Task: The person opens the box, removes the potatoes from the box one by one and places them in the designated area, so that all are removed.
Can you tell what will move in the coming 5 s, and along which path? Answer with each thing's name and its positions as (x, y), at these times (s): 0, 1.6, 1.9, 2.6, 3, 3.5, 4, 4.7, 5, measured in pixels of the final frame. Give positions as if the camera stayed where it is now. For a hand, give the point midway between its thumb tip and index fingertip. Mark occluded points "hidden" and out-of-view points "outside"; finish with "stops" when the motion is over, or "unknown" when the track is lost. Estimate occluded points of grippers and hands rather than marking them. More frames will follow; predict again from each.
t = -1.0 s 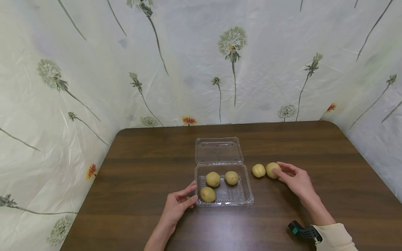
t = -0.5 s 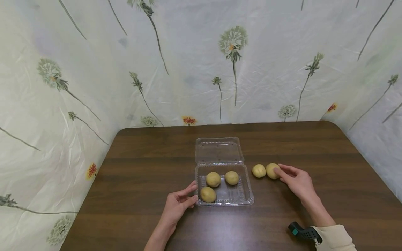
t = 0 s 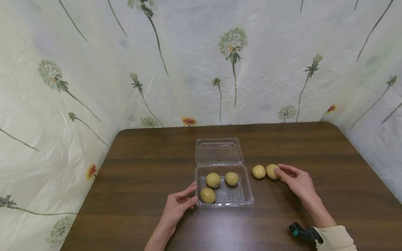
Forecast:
right hand: (282, 165) (282, 167) (283, 167) (283, 167) (286, 167) (287, 173) (282, 177) (273, 182) (270, 183)

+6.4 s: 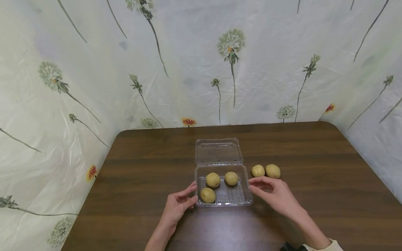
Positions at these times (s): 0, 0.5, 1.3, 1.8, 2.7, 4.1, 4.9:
right hand: (255, 183) (247, 186) (231, 186) (221, 188) (215, 189) (212, 190) (217, 191)

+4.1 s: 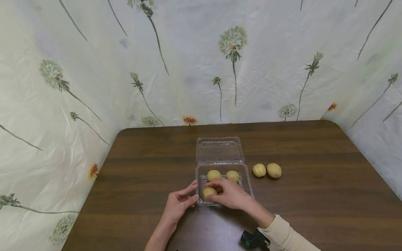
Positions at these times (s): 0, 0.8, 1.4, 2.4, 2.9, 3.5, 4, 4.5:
yellow potato: (210, 195) (215, 195) (217, 194) (225, 191) (231, 189) (239, 187) (246, 186) (252, 185)
right hand: (213, 189) (218, 189) (221, 187) (230, 184) (237, 182) (245, 181) (252, 179) (259, 178)

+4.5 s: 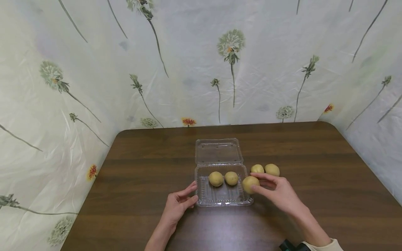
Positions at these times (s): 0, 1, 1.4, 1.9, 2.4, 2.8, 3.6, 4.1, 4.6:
yellow potato: (251, 185) (259, 186) (259, 187) (260, 186) (261, 186) (261, 185) (262, 184) stops
right hand: (257, 178) (266, 179) (265, 180) (266, 179) (267, 177) (267, 178) (270, 178) (273, 177) (278, 179)

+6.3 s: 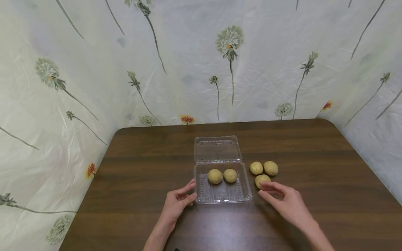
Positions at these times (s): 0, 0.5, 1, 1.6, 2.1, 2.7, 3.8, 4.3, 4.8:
right hand: (265, 186) (261, 185) (255, 185) (251, 180) (245, 179) (240, 179) (231, 176) (231, 172) (228, 174)

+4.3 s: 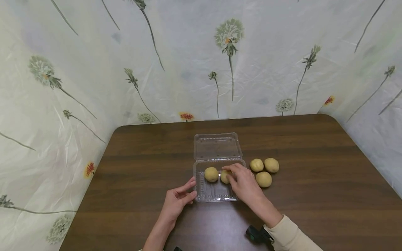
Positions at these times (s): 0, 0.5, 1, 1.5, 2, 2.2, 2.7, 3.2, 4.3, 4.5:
yellow potato: (226, 176) (225, 177) (224, 180) (223, 178) (224, 180) (226, 181) (229, 184) (231, 185) (242, 190) (243, 190)
right hand: (231, 170) (228, 172) (226, 176) (227, 175) (229, 176) (230, 177) (233, 180) (236, 182) (247, 185) (249, 185)

